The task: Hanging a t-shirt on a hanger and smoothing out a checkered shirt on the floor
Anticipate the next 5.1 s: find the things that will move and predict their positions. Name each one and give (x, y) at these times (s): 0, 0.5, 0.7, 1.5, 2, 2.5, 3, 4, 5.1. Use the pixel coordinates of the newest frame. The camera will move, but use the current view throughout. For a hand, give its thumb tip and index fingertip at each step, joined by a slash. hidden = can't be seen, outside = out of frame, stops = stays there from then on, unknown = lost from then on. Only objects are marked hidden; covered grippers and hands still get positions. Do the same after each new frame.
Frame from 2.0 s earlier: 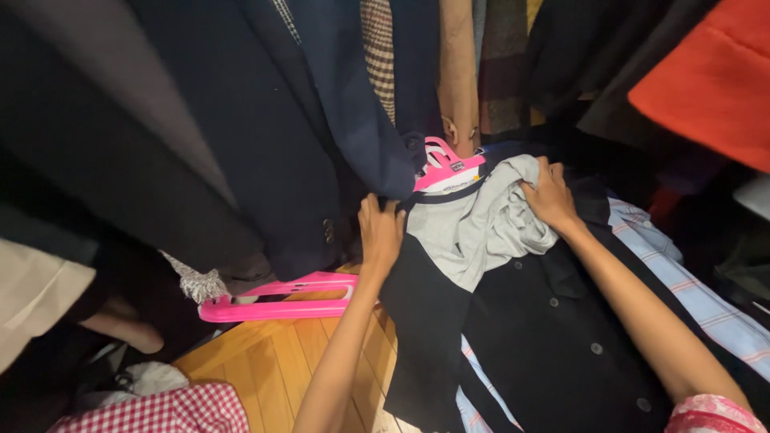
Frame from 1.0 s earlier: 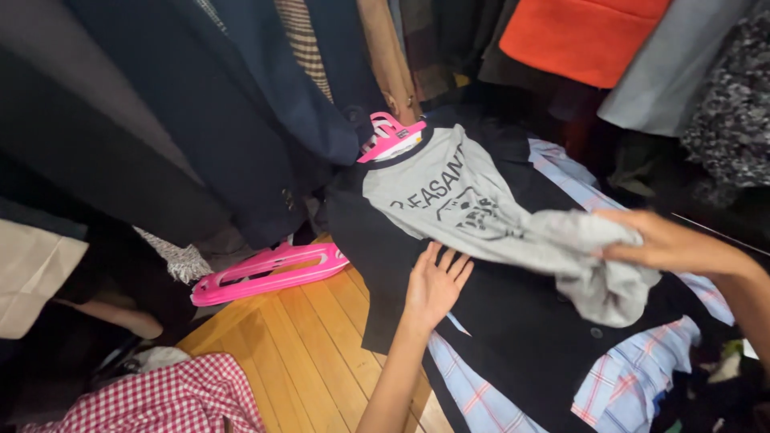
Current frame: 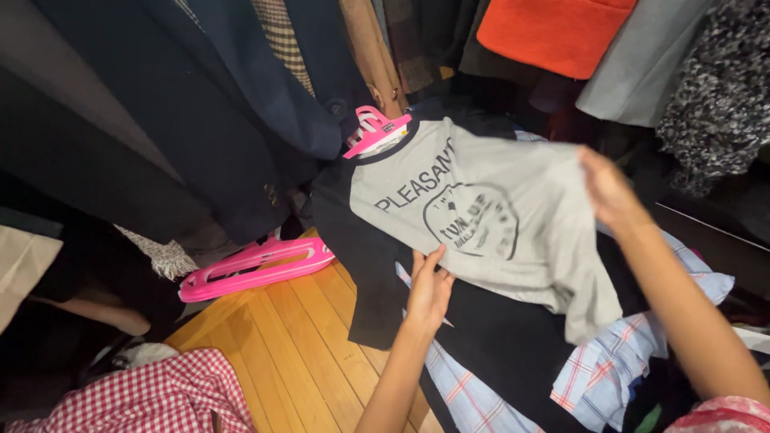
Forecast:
grey printed t-shirt with black sleeves: (475, 223) (475, 226) (476, 226) (487, 243) (515, 271) (502, 268) (499, 265) (506, 252) (496, 241)
left hand: (444, 248)/(429, 230) (430, 293)/(422, 294) (439, 292)/(432, 301) (481, 358)/(460, 333) (456, 359)/(435, 383) (450, 382)/(423, 403) (423, 349)/(422, 340) (291, 308)/(308, 288) (354, 210)/(335, 192)
right hand: (574, 155)/(561, 154) (596, 235)/(610, 240) (612, 217)/(603, 208) (647, 265)/(650, 275) (696, 231)/(683, 226) (712, 247)/(696, 245) (605, 209)/(608, 201) (463, 207)/(461, 188) (442, 163)/(444, 137)

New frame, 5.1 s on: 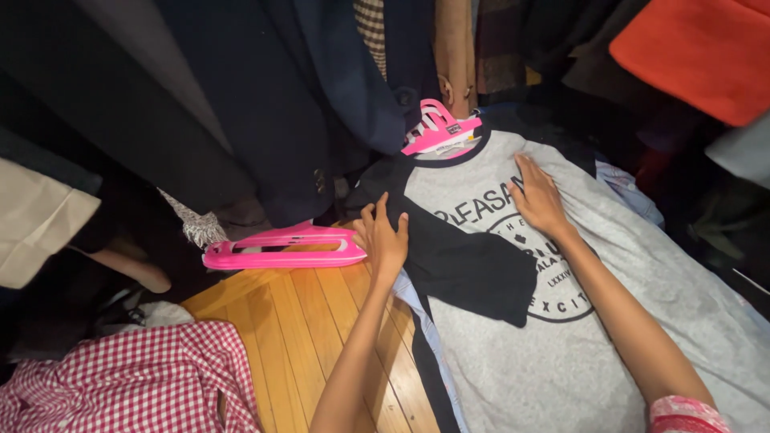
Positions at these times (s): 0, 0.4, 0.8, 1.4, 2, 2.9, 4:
grey printed t-shirt with black sleeves: (553, 283) (551, 280) (484, 265) stops
red and white checkered shirt: (138, 382) (138, 382) (138, 382) (138, 382) outside outside outside
left hand: (403, 217)/(387, 194) (396, 209)/(379, 194) (377, 230)/(352, 204) (267, 352)/(240, 333) (229, 431)/(205, 428) outside outside/(284, 418)
right hand: (509, 184)/(516, 155) (504, 174)/(510, 142) (503, 172)/(508, 143) (411, 218)/(404, 200) (265, 396)/(263, 385) (246, 399)/(248, 394) (350, 276)/(332, 275)

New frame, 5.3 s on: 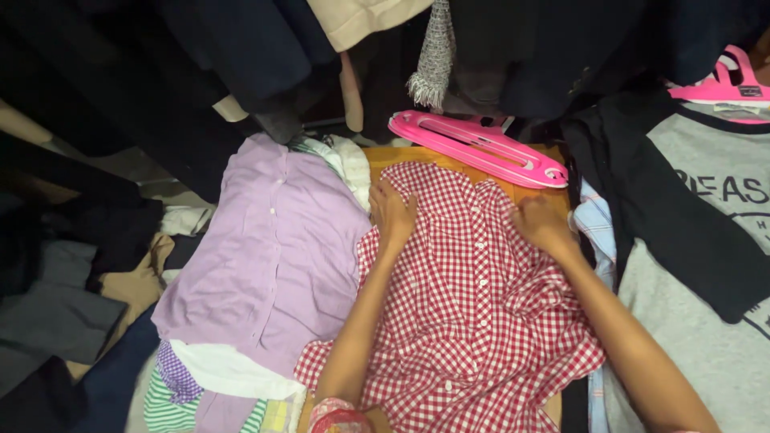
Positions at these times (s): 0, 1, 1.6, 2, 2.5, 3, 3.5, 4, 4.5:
red and white checkered shirt: (463, 301) (470, 284) (464, 277) (462, 264) (459, 234) (456, 226) stops
left hand: (413, 195)/(383, 180) (370, 182)/(376, 171) (450, 215)/(444, 203) (445, 225)/(446, 210) (448, 219)/(452, 204) (451, 208)/(451, 203) (448, 210)/(445, 209) (442, 210)/(445, 205) (443, 220)/(452, 196)
right hand: (512, 209)/(517, 210) (537, 171)/(538, 181) (486, 217)/(479, 208) (466, 212)/(467, 202) (464, 207)/(465, 204) (461, 210)/(461, 214) (455, 211)/(454, 208) (459, 206)/(447, 200) (462, 216)/(455, 205)

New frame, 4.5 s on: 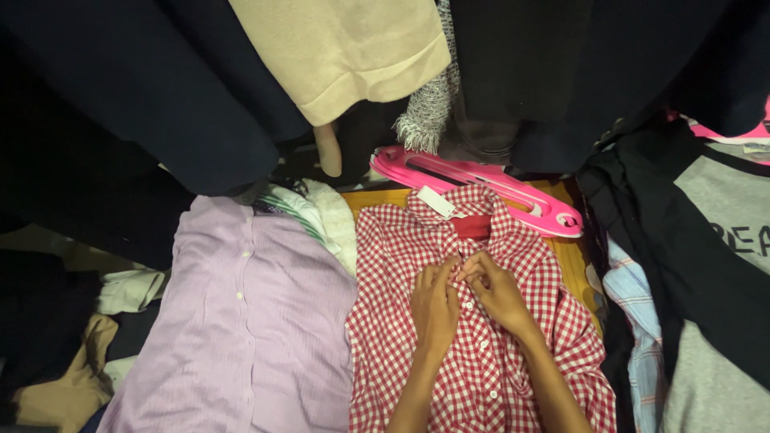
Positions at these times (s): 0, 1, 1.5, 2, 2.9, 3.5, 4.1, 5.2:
left hand: (448, 289)/(457, 261) (452, 288)/(451, 286) (449, 290)/(452, 279) (458, 282)/(454, 277) (456, 277)/(455, 274) (446, 276)/(445, 273) (434, 276)/(441, 261) (462, 320)/(458, 303)
right hand: (469, 281)/(460, 268) (471, 291)/(460, 275) (470, 285)/(465, 280) (465, 283)/(459, 282) (466, 274)/(454, 281) (458, 266)/(458, 284) (472, 270)/(479, 263) (457, 268)/(458, 264)

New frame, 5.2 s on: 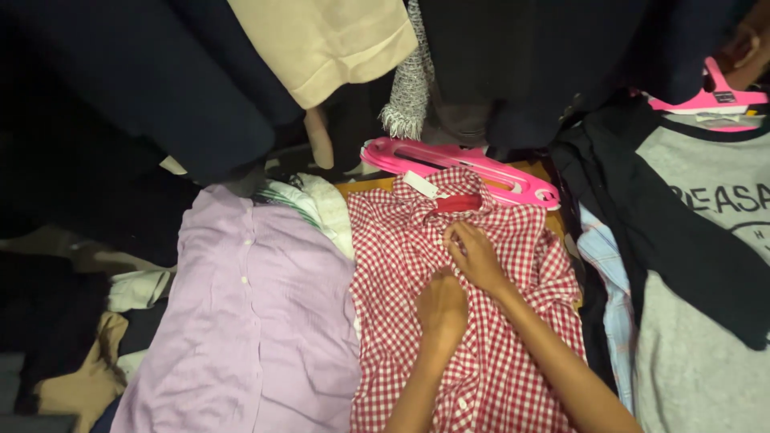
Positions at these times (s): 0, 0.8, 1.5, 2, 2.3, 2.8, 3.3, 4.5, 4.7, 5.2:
red and white checkered shirt: (463, 307) (463, 307) (463, 304) (464, 304) (464, 305) (465, 305) (465, 306) (465, 329) (466, 341) (470, 349)
left hand: (450, 291)/(447, 278) (444, 263)/(442, 262) (443, 270)/(443, 267) (443, 264)/(441, 264) (447, 264)/(443, 265) (444, 267)/(439, 269) (441, 266)/(442, 265) (389, 338)/(396, 319) (384, 332)/(375, 315) (461, 339)/(451, 321)
right hand: (444, 244)/(444, 240) (450, 258)/(449, 259) (450, 262)/(451, 262) (451, 259)/(450, 260) (454, 260)/(452, 263) (450, 264)/(450, 264) (449, 263)/(449, 264) (459, 247)/(448, 240) (479, 274)/(473, 262) (473, 342)/(475, 306)

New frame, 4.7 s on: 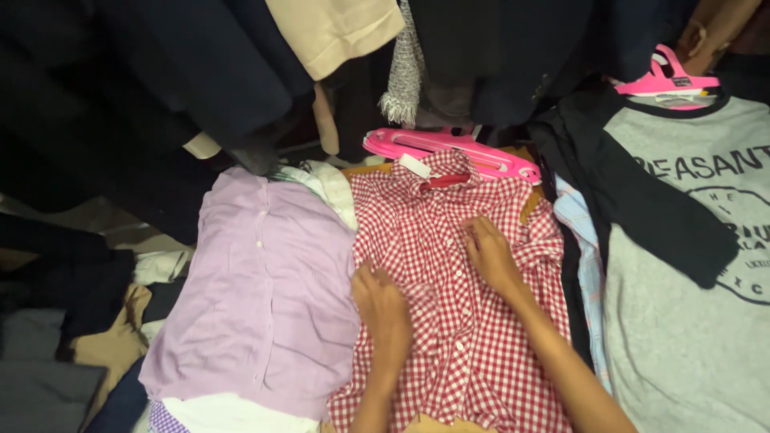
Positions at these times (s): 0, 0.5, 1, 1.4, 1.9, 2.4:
left hand: (381, 280)/(374, 266) (451, 294)/(442, 279) (448, 269)/(450, 266) (445, 272)/(446, 265) (451, 266)/(447, 265) (449, 267)/(447, 267)
right hand: (468, 237)/(462, 228) (463, 297)/(463, 264) (461, 258)/(459, 251) (458, 267)/(456, 261) stops

